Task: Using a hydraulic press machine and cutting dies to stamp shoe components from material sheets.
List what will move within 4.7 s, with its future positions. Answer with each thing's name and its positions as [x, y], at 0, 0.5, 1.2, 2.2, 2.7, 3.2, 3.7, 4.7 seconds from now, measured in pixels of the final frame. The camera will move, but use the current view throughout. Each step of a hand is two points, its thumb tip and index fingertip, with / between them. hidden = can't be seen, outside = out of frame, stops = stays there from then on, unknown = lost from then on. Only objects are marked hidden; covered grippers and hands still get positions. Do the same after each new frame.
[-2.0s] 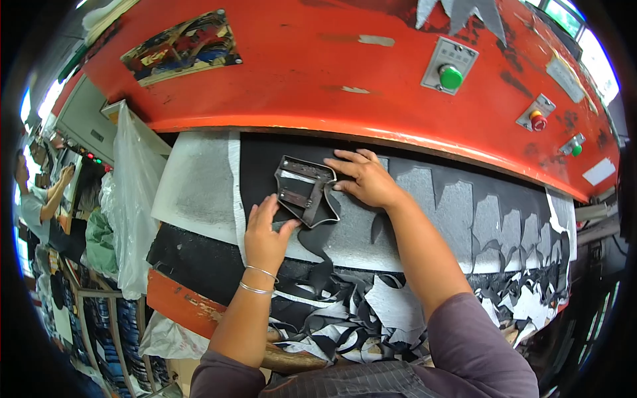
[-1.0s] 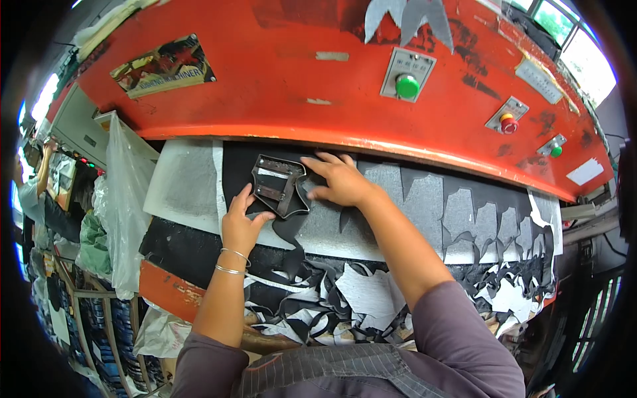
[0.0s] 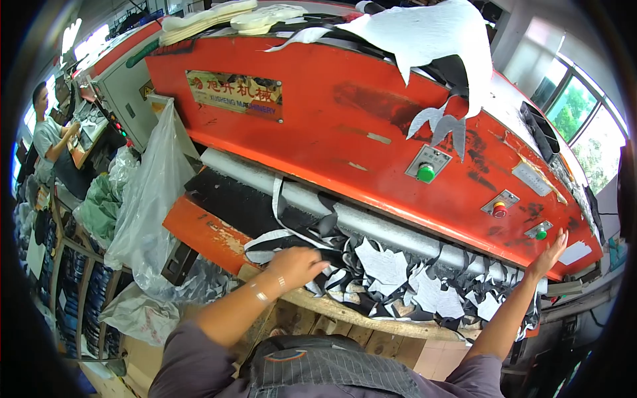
angular metal cutting die: [330, 182] [330, 182] [349, 182] [301, 149] [295, 154] [389, 234] [416, 278] [416, 278]
leaf-shaped metal cutting die: [538, 131] [538, 131] [538, 131] [538, 131] [538, 131] [538, 131] [538, 131] [324, 170]
grey angular cut pieces: [382, 264] [382, 264] [382, 264] [352, 276] [384, 261] stops
left hand: [327, 266]/[313, 267] [303, 284]/[290, 284] [340, 212]/[326, 172] [329, 270]/[336, 249] [324, 256]/[323, 251] [324, 252]/[328, 236] [344, 245]/[353, 239] [283, 168]/[274, 148]
right hand: [562, 237]/[565, 230] [331, 191]/[336, 175] [336, 180]/[344, 180] [300, 138]/[311, 134] [310, 156]/[316, 153] [404, 239]/[409, 238] [492, 175]/[500, 157] [320, 190]/[331, 180]

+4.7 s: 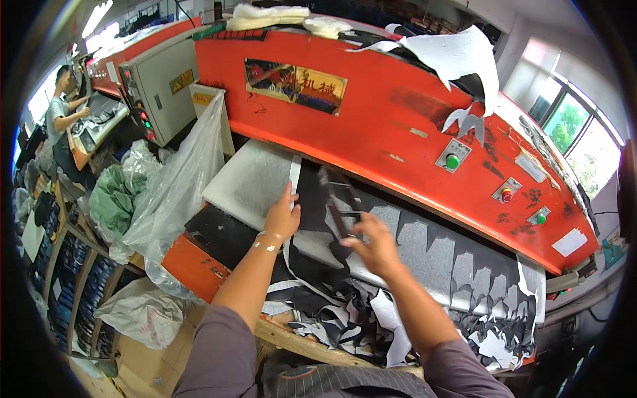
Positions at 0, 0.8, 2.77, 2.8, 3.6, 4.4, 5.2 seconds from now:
angular metal cutting die: [429, 318] [429, 318] [429, 318] [429, 318] [429, 318] [429, 318] [480, 277]
leaf-shaped metal cutting die: [339, 204] [314, 190] [312, 180] [313, 177] [430, 190] hidden hidden
leaf-shaped black cut piece: hidden hidden hidden hidden [347, 209] [402, 298] [410, 291]
left hand: [298, 208]/[289, 184] [295, 189]/[293, 163] [303, 248]/[300, 228] [304, 238]/[302, 211] [340, 222]/[341, 227] [401, 318]/[388, 281] [407, 312]/[399, 302]
right hand: [342, 244]/[354, 231] [310, 226]/[319, 217] [301, 202]/[304, 195] [300, 201]/[304, 195] [427, 223]/[428, 220] [507, 219]/[506, 211] [485, 292]/[487, 289]

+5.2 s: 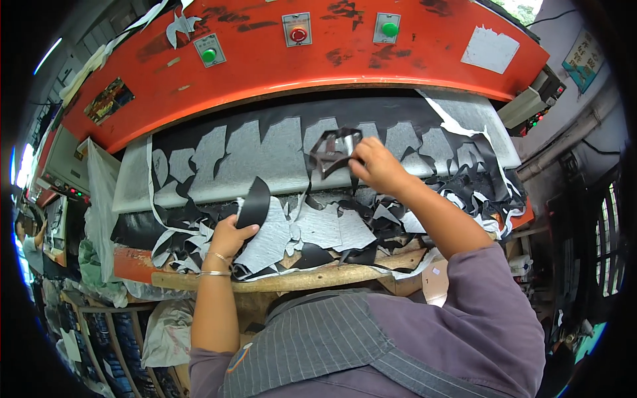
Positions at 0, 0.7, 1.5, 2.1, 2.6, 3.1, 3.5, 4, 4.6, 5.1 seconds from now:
angular metal cutting die: [334, 149] [363, 137] stops
leaf-shaped black cut piece: [254, 204] [192, 172] [206, 177] [251, 156] [351, 189] [336, 205] [327, 201] [278, 198] [197, 324] hidden
grey angular cut pieces: [267, 239] [228, 189] [234, 186] [267, 157] [356, 230] [341, 234] [336, 233] [322, 254] [247, 318] outside
grey angular cut pieces: [336, 227] [336, 227] [336, 227] [336, 227] [347, 240] [334, 241] [329, 240] [328, 253] [262, 298] outside
stack of black and white cut pieces: [416, 222] [416, 222] [399, 197] [427, 207] [460, 206] [456, 205] [504, 206] [323, 213] [215, 311] outside
left hand: [258, 228]/[252, 221] [206, 188]/[199, 175] [221, 189]/[199, 181] [249, 159]/[252, 147] [343, 225]/[342, 214] [326, 235]/[320, 215] [322, 233]/[313, 218] [292, 221]/[316, 214] [227, 323]/[219, 310] outside
right hand: [351, 165]/[355, 159] [338, 228]/[345, 226] [414, 205]/[421, 192] [448, 214]/[454, 207] [478, 210]/[482, 198] [475, 213]/[479, 211] [520, 218]/[524, 211] [356, 227]/[360, 218] [444, 185]/[439, 160] [393, 159]/[384, 150]

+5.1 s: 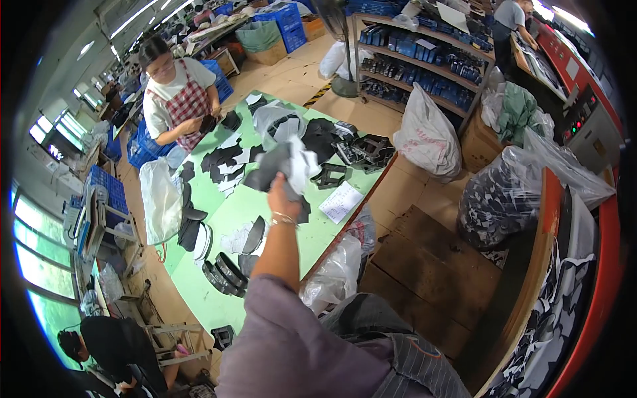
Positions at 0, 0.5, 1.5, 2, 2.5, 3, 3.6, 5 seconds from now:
angular metal cutting die: [533, 391] [533, 391] [533, 391] [533, 391] [533, 391] [533, 391] outside outside
grey angular cut pieces: [299, 169] [277, 184] hidden hidden hidden hidden hidden hidden
stack of black and white cut pieces: [279, 166] [269, 185] hidden hidden hidden hidden hidden hidden
left hand: [279, 173]/[285, 171] [447, 255]/[444, 253] [586, 252]/[583, 248] [584, 264]/[583, 261] [576, 262]/[574, 258] [544, 288]/[546, 288] [560, 319]/[562, 314] outside
right hand: outside outside outside outside outside [509, 382]/[516, 378] outside outside

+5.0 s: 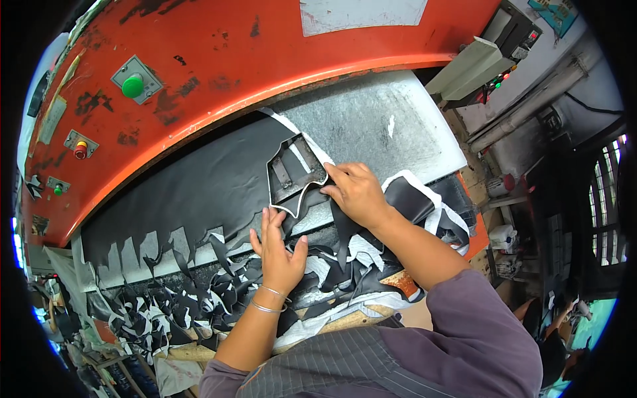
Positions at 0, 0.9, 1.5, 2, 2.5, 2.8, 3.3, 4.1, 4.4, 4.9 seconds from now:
angular metal cutting die: [297, 174] [295, 166] [299, 176] [284, 194] hidden hidden hidden [311, 229] [254, 208] [239, 198]
single grey cut shoe piece: hidden hidden hidden hidden hidden hidden hidden hidden [362, 321] [304, 312]
left hand: [303, 242]/[283, 215] [291, 243]/[271, 216] [301, 251]/[279, 220] [156, 258]/[141, 238] [54, 281]/[56, 283] [175, 336]/[171, 333] [230, 351]/[223, 348] [314, 246]/[312, 224] [333, 335]/[338, 325] [246, 239]/[212, 216]
right hand: [325, 191]/[327, 167] [330, 188]/[326, 154] [335, 195]/[329, 167] [333, 210]/[338, 177] [135, 259]/[149, 242] [248, 353]/[255, 333] [283, 349]/[280, 333] [302, 264]/[318, 229] [246, 247]/[255, 207] [272, 219]/[280, 187]

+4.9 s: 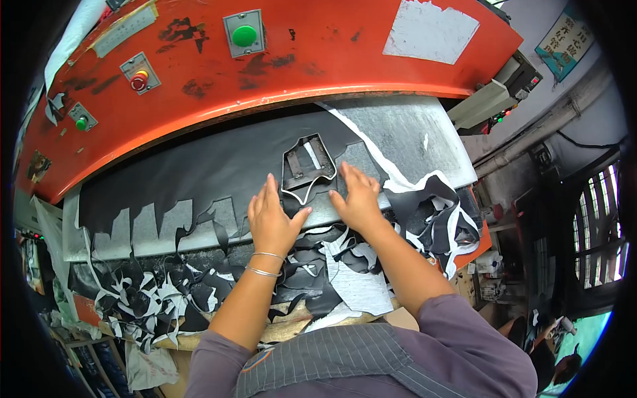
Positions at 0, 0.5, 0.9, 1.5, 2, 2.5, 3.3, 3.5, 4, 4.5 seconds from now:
angular metal cutting die: [308, 167] [314, 165] [309, 166] hidden hidden hidden [312, 182] [334, 197] [263, 180] [260, 177]
left hand: [305, 209]/[274, 181] [306, 203]/[283, 172] [295, 211]/[263, 177] [87, 249]/[70, 238] [102, 272]/[83, 256] [245, 337]/[239, 335] [313, 223]/[295, 188] [315, 221]/[314, 207] [264, 242]/[241, 221] [255, 218]/[228, 197]
right hand: [331, 193]/[344, 165] [332, 191]/[344, 174] [328, 197]/[347, 173] [237, 216]/[277, 203] [249, 257]/[280, 238] [314, 331]/[318, 315] [303, 207]/[315, 177] [324, 229]/[332, 199] [254, 208]/[263, 176] [286, 211]/[294, 178]

